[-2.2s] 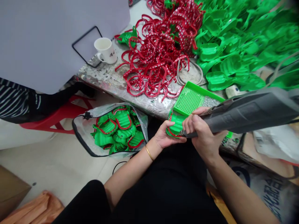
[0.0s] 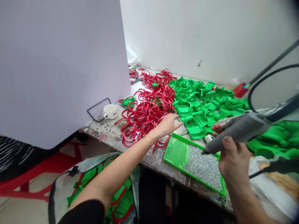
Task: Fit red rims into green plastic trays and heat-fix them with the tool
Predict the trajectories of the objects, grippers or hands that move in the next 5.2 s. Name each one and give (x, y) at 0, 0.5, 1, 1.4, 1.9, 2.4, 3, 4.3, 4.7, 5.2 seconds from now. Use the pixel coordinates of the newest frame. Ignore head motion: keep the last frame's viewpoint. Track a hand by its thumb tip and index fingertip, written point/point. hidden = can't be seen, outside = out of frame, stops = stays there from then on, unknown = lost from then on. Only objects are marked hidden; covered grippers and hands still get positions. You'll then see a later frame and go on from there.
gray electric screwdriver: (236, 133) (226, 117) stops
green plastic tray: hidden (183, 110) (166, 142) (155, 183) (146, 169) (138, 162) (143, 160) (157, 154) (157, 157) (160, 162)
red U-shaped rim: hidden hidden hidden hidden (157, 121) (166, 125) (165, 126) (165, 164) (165, 166) (165, 170)
left hand: (182, 124)/(179, 119) (181, 113)/(180, 111) (148, 142)/(151, 143) (144, 166)/(170, 182) (140, 162)/(156, 163) (141, 166)/(146, 161) (142, 159)/(150, 156) (161, 165)/(166, 148) (162, 168)/(165, 150) (158, 171)/(169, 157)
right hand: (225, 137)/(224, 128) (223, 145)/(233, 137) (176, 134)/(172, 131) (149, 167)/(143, 166) (157, 121)/(155, 120) (166, 130)/(166, 128) (171, 123)/(169, 121) (171, 166)/(173, 163) (170, 165)/(172, 160) (172, 162)/(172, 162)

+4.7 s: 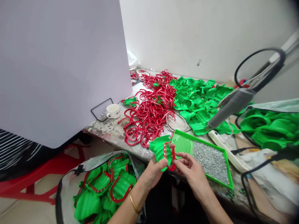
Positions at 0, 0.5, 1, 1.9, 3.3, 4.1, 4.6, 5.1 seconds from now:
gray electric screwdriver: (231, 106) (231, 106) (231, 106) (231, 106) (231, 106) (206, 112) (193, 119) (192, 119)
green plastic tray: (162, 151) (165, 155) (165, 157) (164, 158) (172, 175) (174, 173) stops
red U-shaped rim: (170, 159) (170, 163) (170, 167) (169, 166) (172, 188) (175, 187) stops
left hand: (167, 160)/(169, 144) (163, 163)/(173, 150) (164, 170)/(173, 152) (176, 176)/(175, 161) (167, 178)/(183, 171) (171, 179)/(187, 174) stops
right hand: (175, 159)/(176, 155) (177, 156)/(177, 156) (175, 159)/(175, 160) (174, 162)/(175, 164) (214, 135)/(228, 127) (189, 114)/(190, 114) (181, 120)/(181, 120) (180, 120)/(181, 122)

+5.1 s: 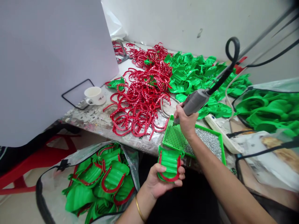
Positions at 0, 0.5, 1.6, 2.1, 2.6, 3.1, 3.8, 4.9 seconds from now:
gray electric screwdriver: (193, 104) (229, 116) (236, 149) (231, 148) (205, 99) (192, 101) (194, 101) (223, 172)
left hand: (165, 169)/(182, 163) (166, 171)/(183, 163) (167, 171)/(182, 162) (166, 170)/(182, 162) (166, 170)/(183, 164) (166, 170)/(182, 163) (166, 170)/(182, 164) (168, 172)/(176, 164)
right hand: (178, 106)/(178, 107) (195, 116)/(196, 116) (192, 144)/(196, 146) (192, 146)/(193, 146) (185, 101)/(185, 103) (177, 103)/(178, 104) (177, 103)/(179, 105) (181, 165)/(183, 167)

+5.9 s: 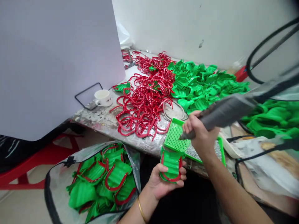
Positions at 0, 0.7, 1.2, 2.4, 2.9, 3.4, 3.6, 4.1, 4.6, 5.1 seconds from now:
gray electric screwdriver: (222, 114) (190, 106) (207, 107) (197, 139) (217, 128) (236, 117) (250, 106) (260, 104) (237, 93) (237, 93)
green plastic tray: (171, 164) (171, 166) (172, 164) (170, 166) (153, 168) (81, 176) (80, 177) (77, 181) stops
red U-shaped rim: (171, 178) (171, 178) (172, 178) (170, 179) (154, 177) hidden hidden hidden hidden hidden
green plastic tray: hidden hidden hidden hidden hidden hidden hidden (198, 116) (183, 111) (165, 177)
left hand: (167, 171)/(185, 165) (167, 170)/(184, 164) (167, 171)/(183, 164) (167, 172)/(175, 163) (157, 192)/(162, 179) (87, 184)/(77, 170) (101, 161)/(96, 152) (203, 115)/(197, 114) (175, 116)/(177, 117) (145, 152)/(165, 172)
right hand: (189, 117)/(192, 118) (175, 108)/(176, 110) (183, 110)/(185, 112) (168, 138)/(170, 139) unknown

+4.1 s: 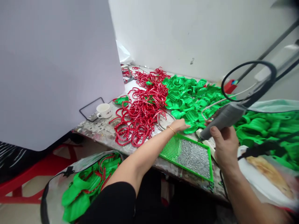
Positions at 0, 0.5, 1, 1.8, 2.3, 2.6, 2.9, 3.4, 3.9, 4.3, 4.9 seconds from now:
gray electric screwdriver: (224, 119) (209, 110) stops
green plastic tray: (188, 126) (172, 123) (153, 182) (132, 155) (143, 152) (148, 156) (150, 159) (148, 160) (149, 162) stops
red U-shaped rim: hidden hidden hidden (148, 134) (147, 147) (150, 162) (152, 168) (156, 169) (154, 172) (155, 172) (154, 169)
left hand: (192, 126)/(187, 125) (165, 127)/(167, 128) (137, 160)/(154, 178) (128, 151)/(138, 151) (133, 149)/(149, 145) (139, 154)/(154, 150) (146, 161)/(154, 155) (146, 168)/(155, 158) (142, 169)/(155, 159) (142, 172)/(154, 156) (157, 179)/(158, 161)
right hand: (211, 127)/(216, 119) (189, 146)/(195, 138) (153, 168)/(149, 169) (148, 130)/(148, 131) (154, 158)/(149, 154) (159, 171)/(151, 166) (162, 166)/(162, 159) (162, 162)/(163, 159) (160, 163)/(162, 161) (159, 163)/(161, 163) (159, 165)/(161, 164)

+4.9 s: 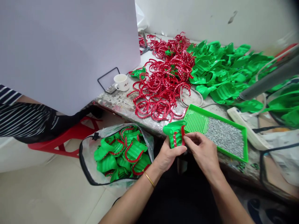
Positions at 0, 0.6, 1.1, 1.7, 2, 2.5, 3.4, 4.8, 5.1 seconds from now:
gray electric screwdriver: (273, 80) (273, 80) (273, 80) outside outside (227, 77) (236, 74) (264, 115) (289, 98)
green plastic tray: (175, 134) (175, 134) (180, 141) (187, 146) stops
red U-shaped rim: (179, 141) (178, 142) (182, 151) (188, 157) stops
left hand: (187, 148)/(185, 133) (181, 146)/(184, 134) (177, 142)/(189, 135) (184, 149)/(198, 144) (184, 148)/(199, 145) (183, 149)/(198, 146) (182, 148)/(198, 146) (184, 147)/(198, 144) (185, 147)/(199, 144)
right hand: (185, 137)/(186, 137) (184, 138)/(185, 138) (191, 141)/(197, 134) (258, 79)/(270, 72) (244, 74)/(240, 70) (202, 87)/(200, 89) (210, 84)/(210, 86) (216, 123)/(218, 127) (220, 113)/(221, 112)

